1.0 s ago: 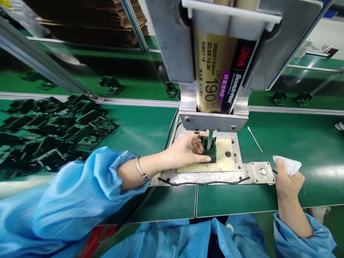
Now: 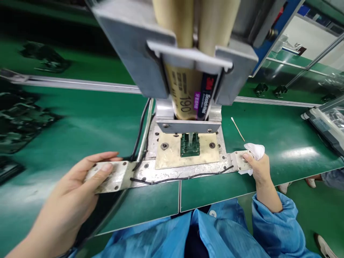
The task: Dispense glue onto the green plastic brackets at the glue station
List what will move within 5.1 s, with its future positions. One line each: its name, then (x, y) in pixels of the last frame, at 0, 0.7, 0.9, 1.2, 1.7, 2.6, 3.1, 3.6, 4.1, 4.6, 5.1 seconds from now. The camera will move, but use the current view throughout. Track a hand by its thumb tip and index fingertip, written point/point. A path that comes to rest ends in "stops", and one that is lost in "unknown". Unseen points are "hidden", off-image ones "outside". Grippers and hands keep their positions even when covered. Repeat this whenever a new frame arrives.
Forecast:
green plastic bracket: (190, 145) (190, 145) (190, 145) (190, 145) (190, 145) (190, 145) (190, 145) (190, 145) (190, 145) (188, 154) (167, 190)

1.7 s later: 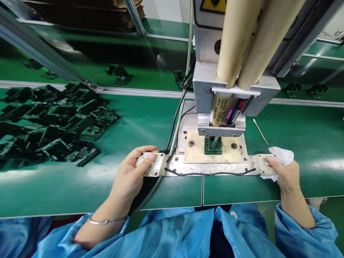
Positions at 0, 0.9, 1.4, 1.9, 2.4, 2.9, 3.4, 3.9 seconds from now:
green plastic bracket: (213, 145) (213, 145) (213, 145) (213, 145) (213, 145) (212, 151) (196, 180) (208, 210)
white wiping cloth: (282, 157) (281, 156) (282, 156) (282, 156) (282, 157) (282, 157) (284, 157) (248, 235)
left hand: (157, 153)/(154, 149) (158, 153)/(154, 149) (157, 153)/(154, 148) (158, 152)/(154, 148) (190, 155)/(181, 128) (220, 148)/(208, 148) (198, 197)/(195, 164) (207, 253)/(202, 201)
right hand: (267, 157)/(272, 151) (266, 156)/(271, 152) (266, 156)/(271, 152) (267, 156)/(272, 151) (267, 157)/(271, 152) (266, 157)/(270, 153) (270, 155)/(275, 153) (228, 227)/(235, 232)

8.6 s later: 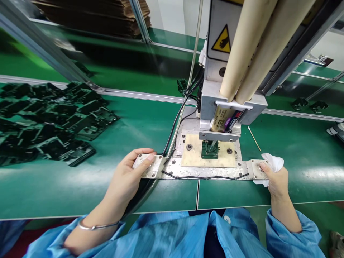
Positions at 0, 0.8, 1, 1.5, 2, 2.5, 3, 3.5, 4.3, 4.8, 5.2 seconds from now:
green plastic bracket: (210, 149) (210, 149) (210, 149) (210, 149) (210, 149) (210, 149) (210, 149) (210, 149) (206, 185) (190, 251) outside
white wiping cloth: (274, 163) (273, 163) (273, 163) (273, 163) (275, 163) (275, 163) (275, 162) (275, 163) (286, 169) (262, 192) (222, 230)
left hand: (156, 155)/(152, 152) (158, 155)/(152, 152) (157, 155)/(152, 152) (158, 155)/(152, 152) (157, 155)/(152, 152) (157, 156)/(152, 152) (159, 155)/(153, 152) (183, 157)/(174, 133) (210, 179)/(213, 169) (196, 211)/(223, 232) (201, 231)/(207, 250)
right hand: (259, 162)/(264, 158) (259, 162)/(264, 158) (259, 162)/(264, 158) (260, 162)/(264, 158) (261, 162)/(265, 157) (261, 162)/(266, 158) (261, 162)/(266, 158) (261, 163)/(266, 158) (272, 164)/(274, 165) unknown

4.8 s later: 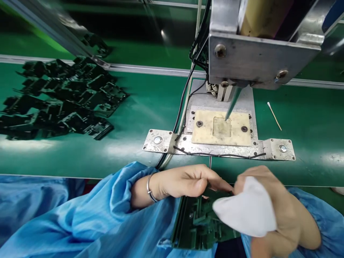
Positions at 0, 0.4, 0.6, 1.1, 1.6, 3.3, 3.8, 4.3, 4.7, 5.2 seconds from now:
green plastic bracket: (202, 221) (203, 229) (206, 221) (205, 218) (218, 191) (186, 52) stops
green plastic bracket: (97, 45) (97, 45) (97, 45) (97, 45) (97, 45) hidden (114, 33) (144, 62) (174, 90) (222, 137)
white wiping cloth: (282, 173) (235, 207) (237, 199) (233, 204) (252, 231) hidden (308, 150) (313, 151) (317, 141) (311, 139)
left hand: (206, 187)/(235, 207) (212, 207)/(219, 220) (210, 206)/(229, 207) (209, 215)/(235, 203) (224, 237)/(192, 182) unknown

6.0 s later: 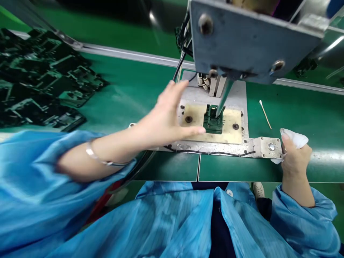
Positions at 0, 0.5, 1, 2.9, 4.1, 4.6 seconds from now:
white wiping cloth: (295, 140) (286, 141) (285, 140) (280, 142) (284, 142) (284, 142)
left hand: (203, 131)/(190, 91) (159, 126)/(150, 121) (150, 126)/(148, 120) unknown
right hand: (279, 135)/(282, 133) (269, 142)/(277, 134) (275, 142)/(278, 133) (267, 141)/(269, 134) (272, 140)/(273, 136) (271, 141)/(273, 138)

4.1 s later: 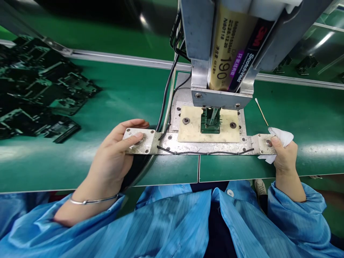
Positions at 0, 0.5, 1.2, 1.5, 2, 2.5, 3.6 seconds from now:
green plastic bracket: (211, 120) (211, 120) (211, 117) (208, 133) (206, 168) (216, 182) hidden
white wiping cloth: (281, 138) (282, 138) (281, 139) (285, 138) (234, 180) (249, 208) hidden
left hand: (148, 132)/(145, 121) (148, 132)/(144, 123) (214, 127)/(211, 108) (216, 133)/(208, 125) (218, 187)/(224, 159) (213, 209)/(216, 170) unknown
right hand: (270, 136)/(270, 133) (269, 137)/(271, 135) (269, 138)/(270, 135) (274, 137)/(276, 134) (228, 179)/(226, 187) (234, 204)/(242, 208) unknown

